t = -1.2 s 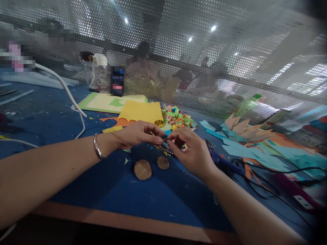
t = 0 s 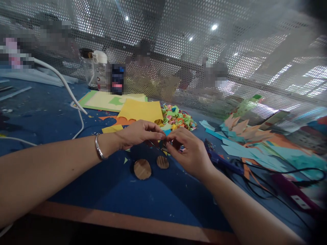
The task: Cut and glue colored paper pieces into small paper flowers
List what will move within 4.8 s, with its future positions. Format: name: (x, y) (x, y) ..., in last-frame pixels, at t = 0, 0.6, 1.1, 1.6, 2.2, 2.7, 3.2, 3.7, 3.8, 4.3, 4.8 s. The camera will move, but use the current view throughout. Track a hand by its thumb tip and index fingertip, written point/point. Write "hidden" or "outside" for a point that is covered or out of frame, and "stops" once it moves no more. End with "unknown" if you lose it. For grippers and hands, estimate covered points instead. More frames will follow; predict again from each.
small blue paper flower piece: (165, 141) (163, 139) (162, 137) (162, 135) (159, 133) (162, 135) (162, 137) (163, 143) stops
dark blue hot glue gun: (224, 163) (224, 163) (224, 163) (224, 163) (220, 159) (218, 157) (220, 147) (197, 156) (196, 156) stops
left hand: (168, 138)/(165, 139) (163, 138)/(165, 137) (164, 138)/(161, 133) (170, 139)/(157, 138) (156, 134)/(155, 134) (159, 135)/(157, 137) (159, 139)/(157, 140) (159, 143)/(157, 144) stops
right hand: (169, 142)/(167, 144) (167, 144)/(164, 146) (169, 142)/(167, 145) (170, 141)/(169, 144) (197, 142)/(196, 141) (218, 161)/(216, 155) (208, 157)/(217, 171) (192, 162)/(193, 167) (192, 163)/(191, 163) (190, 164)/(189, 167) (191, 163)/(189, 169)

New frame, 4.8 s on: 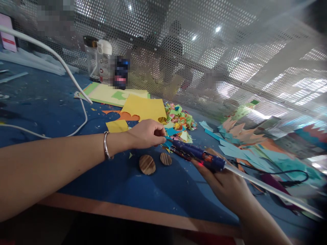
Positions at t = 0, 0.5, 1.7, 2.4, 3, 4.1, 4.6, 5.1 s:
small blue paper flower piece: (168, 141) (168, 141) (170, 137) (173, 134) (175, 138) (177, 134) (167, 142) (167, 142)
dark blue hot glue gun: (200, 155) (201, 155) (217, 153) (235, 164) stops
left hand: (164, 142)/(162, 142) (164, 142)/(162, 143) (167, 138)/(166, 140) (169, 134)/(170, 139) (175, 144)/(170, 143) (178, 137)/(169, 136) (162, 130)/(155, 132) (168, 110)/(166, 115)
right hand: (196, 161)/(192, 166) (196, 161)/(194, 165) (215, 156)/(216, 152) (176, 140)/(176, 142) (177, 139)/(177, 148) (173, 141)/(172, 144) (179, 137)/(179, 144) (181, 135)/(179, 135)

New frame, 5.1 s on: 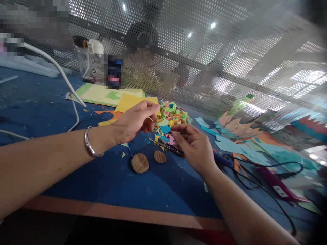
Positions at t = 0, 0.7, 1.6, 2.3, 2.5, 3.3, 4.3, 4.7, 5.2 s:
small blue paper flower piece: (157, 138) (157, 138) (157, 138) (157, 140) (156, 137) (138, 138) stops
red-handled snips: (173, 148) (173, 148) (173, 148) (173, 148) (173, 147) (182, 142) (179, 139) (173, 140) (171, 142)
large yellow paper sheet: (135, 103) (135, 103) (135, 103) (135, 103) (135, 103) (135, 103) (140, 107) stops
left hand: (158, 108)/(156, 113) (167, 116)/(166, 121) (152, 119)/(156, 119) (156, 146)/(159, 147) (154, 137)/(154, 137) (143, 121)/(148, 120) unknown
right hand: (172, 132)/(171, 132) (162, 136)/(163, 126) (165, 134)/(161, 132) (169, 138)/(169, 140) (169, 147)/(170, 148) (178, 136)/(178, 143) (177, 133)/(182, 141) (168, 136)/(174, 143) (166, 137)/(171, 144)

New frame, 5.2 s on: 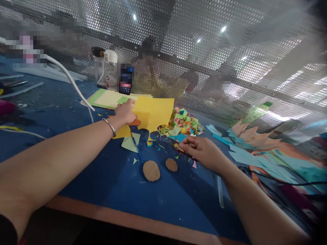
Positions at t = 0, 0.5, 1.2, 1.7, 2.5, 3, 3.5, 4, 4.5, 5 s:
large yellow paper sheet: (153, 113) (157, 108) (177, 113) (193, 107) (176, 116) (179, 115) (178, 116) (179, 118) (190, 119) (193, 121)
large brown cardboard disc: (151, 171) (151, 171) (151, 171) (151, 171) (153, 167) (179, 134) (181, 135) (178, 134) (181, 132) (180, 136)
left hand: (137, 118)/(134, 104) (137, 106)/(134, 95) (147, 106)/(142, 94) (170, 117)/(167, 116) (167, 111)/(174, 112) (173, 121)/(179, 124) (183, 133)/(181, 124) (183, 135)/(179, 127) (189, 133)/(183, 123) unknown
right hand: (178, 144)/(183, 151) (179, 147)/(183, 153) (186, 138)/(185, 140) (195, 129)/(201, 140) (155, 176)/(153, 156) (178, 140)/(186, 127) (179, 140)/(184, 128) (177, 140)/(183, 128) (187, 133)/(186, 142) (189, 133)/(189, 134)

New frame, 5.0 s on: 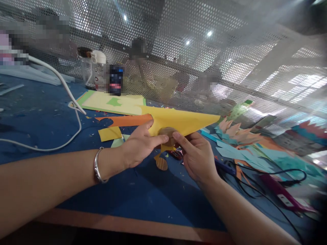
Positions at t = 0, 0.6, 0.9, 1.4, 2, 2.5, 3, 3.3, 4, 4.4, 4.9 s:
red-handled snips: (175, 154) (173, 152) (172, 148) (169, 146) (174, 133) stops
large yellow paper sheet: (173, 121) (159, 112) (160, 113) (162, 115) (159, 115) (163, 117) (163, 118) (163, 119) (162, 119) (161, 114) (160, 111)
large brown cardboard disc: (168, 135) (151, 117) (153, 121) (154, 122) (157, 122) (163, 128) (165, 128) (166, 129) (165, 129) (163, 128) (162, 128)
right hand: (175, 133)/(176, 133) (172, 145)/(173, 146) (171, 151)/(170, 152) (171, 149)/(172, 150) (172, 133)/(170, 136) (174, 129)/(175, 141) (176, 129)/(178, 143) (177, 129)/(178, 142) (179, 131)/(182, 146) (178, 132)/(184, 147) (174, 135)/(183, 149)

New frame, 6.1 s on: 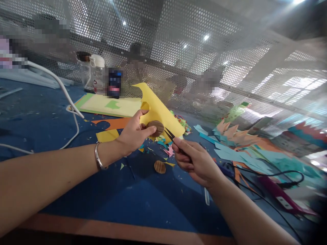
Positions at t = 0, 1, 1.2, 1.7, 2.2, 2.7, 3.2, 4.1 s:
red-handled snips: (172, 136) (173, 138) (173, 137) (173, 137) (174, 137) (174, 139) (173, 140) (173, 143)
large yellow paper sheet: (158, 112) (167, 125) (166, 123) (164, 121) (165, 122) (166, 124) (167, 127) (168, 132)
large brown cardboard disc: (155, 128) (160, 136) (160, 134) (160, 135) (161, 137) (160, 138) (160, 140) (160, 143)
left hand: (158, 128)/(151, 113) (164, 136)/(164, 133) (165, 136)/(164, 132) (165, 135)/(159, 116) (166, 137)/(161, 117) (165, 139)/(162, 117) (164, 142)/(163, 119) (163, 147)/(167, 122)
right hand: (171, 141)/(179, 153) (172, 139)/(180, 153) (173, 139)/(181, 153) (173, 139)/(184, 154) (175, 141)/(186, 154) (175, 142)/(187, 155) (175, 143)/(186, 155) (174, 146)/(185, 158)

